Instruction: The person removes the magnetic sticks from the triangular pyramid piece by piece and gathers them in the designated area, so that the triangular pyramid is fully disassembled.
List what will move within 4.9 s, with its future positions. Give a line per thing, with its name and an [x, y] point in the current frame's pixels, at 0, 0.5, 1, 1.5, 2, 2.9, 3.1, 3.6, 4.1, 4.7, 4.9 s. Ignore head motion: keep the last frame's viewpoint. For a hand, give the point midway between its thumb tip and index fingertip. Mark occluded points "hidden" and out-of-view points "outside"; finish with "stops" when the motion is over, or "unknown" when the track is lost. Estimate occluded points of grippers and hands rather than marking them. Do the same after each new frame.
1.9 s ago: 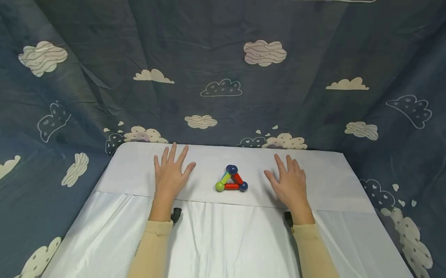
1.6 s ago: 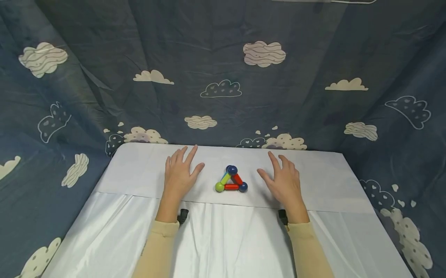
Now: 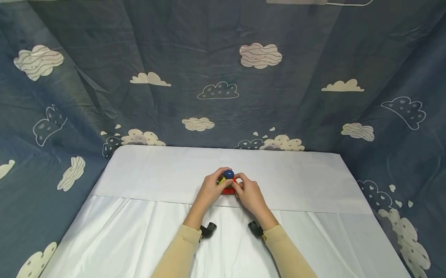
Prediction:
magnetic stick-and-ball pyramid structure: [229, 185] [228, 185] [226, 183] [225, 183] [231, 184] [232, 185] [235, 185] [238, 191] [242, 195] stops
dark blue ball: [229, 175] [225, 172] [210, 167] [199, 171] [204, 177] [206, 177] [208, 178] [214, 182] [217, 184] stops
lime green magnetic stick: [222, 181] [219, 180] [212, 181] [206, 182] [211, 185] [213, 185] [216, 186] [223, 190] [226, 192] stops
light blue magnetic stick: hidden hidden [218, 170] [210, 172] [215, 176] [216, 176] [218, 176] [225, 180] [229, 181] stops
dark blue ball: hidden hidden [223, 171] [221, 172] [226, 173] [228, 173] [229, 173] [235, 176] [238, 178] stops
left hand: [239, 174] [235, 171] [220, 166] [209, 168] [212, 174] [214, 175] [215, 175] [223, 179] [229, 184] [230, 189] [229, 188]
right hand: [238, 180] [240, 178] [248, 181] [254, 189] [261, 193] [261, 182] [256, 176] [241, 172] [236, 178] stops

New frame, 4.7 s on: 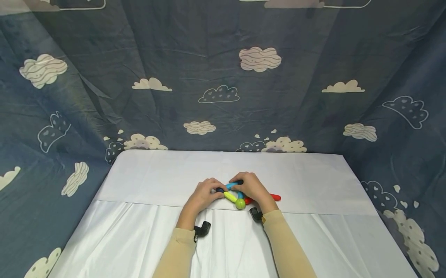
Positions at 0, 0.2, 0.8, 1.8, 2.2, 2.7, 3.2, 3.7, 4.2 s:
magnetic stick-and-ball pyramid structure: [245, 198] [246, 196] [247, 193] [250, 183] stops
dark blue ball: [220, 190] [219, 190] [218, 190] [218, 189] [218, 188] [219, 189] [217, 187] [200, 175] [172, 157]
light blue magnetic stick: [232, 185] [232, 183] [233, 179] stops
dark blue ball: [240, 182] [241, 180] [242, 177] stops
left hand: [232, 191] [232, 191] [232, 191] [232, 189] [232, 188] [228, 188] [226, 186] [209, 174] [181, 156]
right hand: [237, 184] [238, 182] [240, 176] [243, 185] [241, 191] stops

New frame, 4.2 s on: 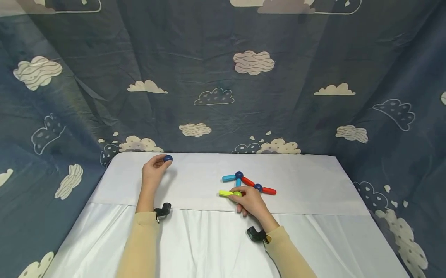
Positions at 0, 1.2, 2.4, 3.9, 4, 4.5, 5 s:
dark blue ball: [168, 159] [154, 166] stops
lime green magnetic stick: [226, 193] [226, 194] [226, 193] [223, 194] [223, 194] [222, 195] [211, 181]
left hand: [176, 158] [161, 166] [170, 155] [226, 193] [226, 193] [227, 193] [215, 179]

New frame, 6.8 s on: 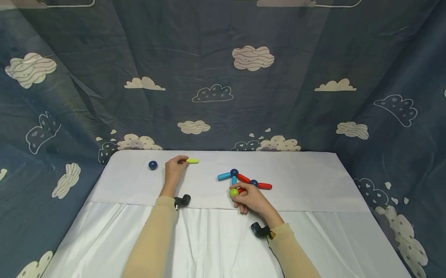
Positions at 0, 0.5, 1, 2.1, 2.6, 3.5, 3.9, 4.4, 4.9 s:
magnetic stick-and-ball pyramid structure: [242, 182] [243, 183] [243, 182] [240, 190] [237, 192] [237, 197] stops
light blue magnetic stick: [224, 176] [224, 177] [224, 176] [221, 184] [220, 183] [219, 183] [213, 176] [200, 160] [191, 163]
dark blue ball: [234, 173] [234, 173] [234, 173] [231, 180] [231, 180] [229, 186] stops
left hand: [196, 160] [194, 158] [198, 158] [224, 184] [224, 184] [223, 182] [216, 176] [203, 161] [194, 162]
right hand: [236, 192] [236, 192] [236, 192] [235, 201] [242, 174] [236, 184] stops

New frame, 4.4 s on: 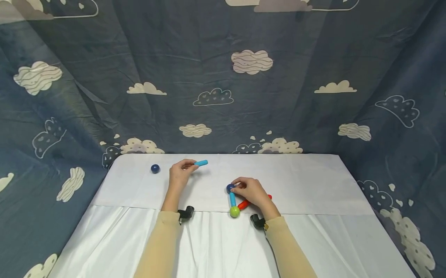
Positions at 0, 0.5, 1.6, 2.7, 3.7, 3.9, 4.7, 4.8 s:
light blue magnetic stick: [201, 163] [193, 166] stops
left hand: [204, 163] [196, 165] [197, 165] [233, 189] stops
right hand: [238, 187] [238, 187] [238, 187] [240, 193] [243, 190] [246, 187] [255, 178] [255, 181]

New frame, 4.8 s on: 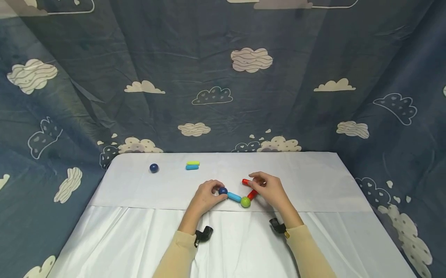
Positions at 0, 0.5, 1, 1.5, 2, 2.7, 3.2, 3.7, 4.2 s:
dark blue ball: [223, 192] [223, 191] [223, 191] [223, 192] [221, 190] [212, 180] [184, 169] [160, 170] [149, 173]
left hand: [232, 190] [232, 191] [232, 191] [232, 191] [230, 189] [220, 179] [192, 168] [167, 169] [156, 172]
right hand: [255, 180] [245, 197] stops

